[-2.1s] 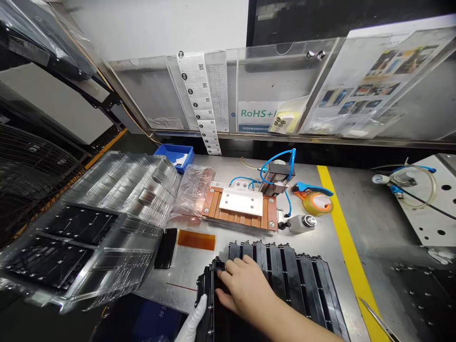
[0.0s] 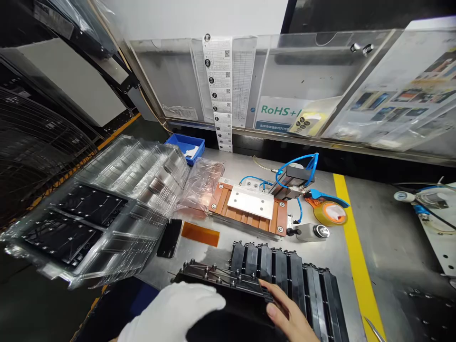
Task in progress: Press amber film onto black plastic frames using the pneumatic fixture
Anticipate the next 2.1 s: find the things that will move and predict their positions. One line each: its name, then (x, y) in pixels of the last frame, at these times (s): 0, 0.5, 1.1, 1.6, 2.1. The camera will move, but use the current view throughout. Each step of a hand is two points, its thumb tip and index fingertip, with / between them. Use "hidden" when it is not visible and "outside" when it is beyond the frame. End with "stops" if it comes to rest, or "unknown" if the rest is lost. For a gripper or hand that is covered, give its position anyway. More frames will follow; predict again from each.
stack of black plastic frames: (222, 296) (222, 292) (217, 285) (221, 291) (212, 284)
left hand: (215, 321)/(220, 297) (218, 295)/(234, 293) (233, 284)/(253, 288) (240, 304)/(258, 308) (244, 295)/(257, 295)
right hand: (268, 303)/(255, 282) (265, 303)/(254, 279) (258, 304)/(251, 282) (264, 301)/(252, 277) (250, 302)/(243, 277)

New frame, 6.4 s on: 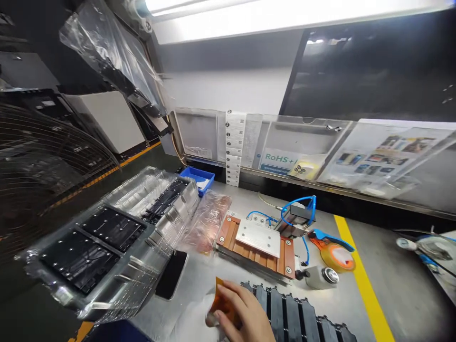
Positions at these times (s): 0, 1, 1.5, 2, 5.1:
amber film strip: (224, 302) (220, 314) (229, 307) (294, 281) hidden
right hand: (221, 310)/(220, 287) (230, 323)/(223, 313) (245, 299)/(240, 307) (323, 274)/(317, 270) (348, 308)/(340, 295)

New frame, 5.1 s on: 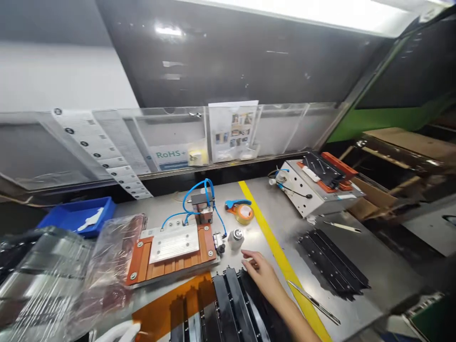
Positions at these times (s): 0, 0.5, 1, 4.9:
amber film strip: hidden (174, 279) (173, 251) hidden
right hand: (244, 261)/(241, 253) (207, 248)/(201, 266) (193, 239)/(199, 251) (206, 266)/(208, 258)

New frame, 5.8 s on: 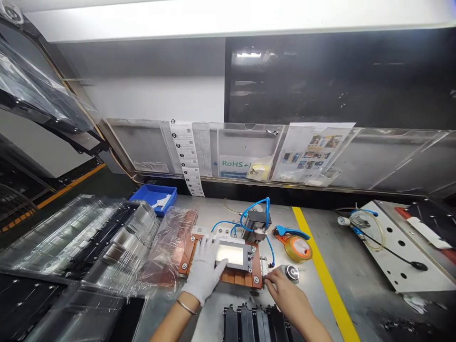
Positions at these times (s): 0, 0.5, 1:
black plastic frame: (228, 255) (222, 265) (218, 330)
left hand: (223, 258)/(218, 239) (204, 265)/(201, 262) (174, 309)/(177, 300)
right hand: (267, 280)/(262, 279) (245, 273)/(245, 270) outside/(256, 321)

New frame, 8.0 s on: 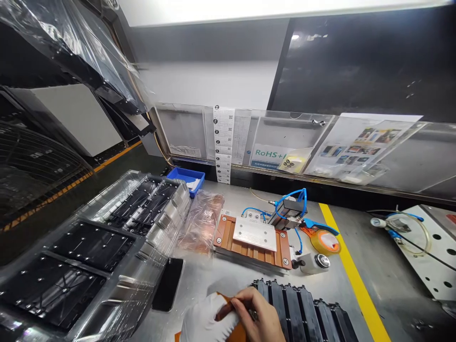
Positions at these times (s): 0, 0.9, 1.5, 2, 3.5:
large amber film sheet: (228, 325) (210, 313) (206, 296) (222, 294) (222, 294)
amber film strip: hidden (285, 288) (262, 302) (258, 290) (255, 235)
left hand: (232, 304)/(224, 320) (201, 287)/(190, 302) (233, 284)/(239, 284) (240, 270)/(237, 276) (235, 227)/(233, 228)
right hand: (235, 301)/(233, 307) (320, 280)/(316, 276) (262, 282)/(262, 290) (263, 275)/(265, 285) (273, 232)/(278, 242)

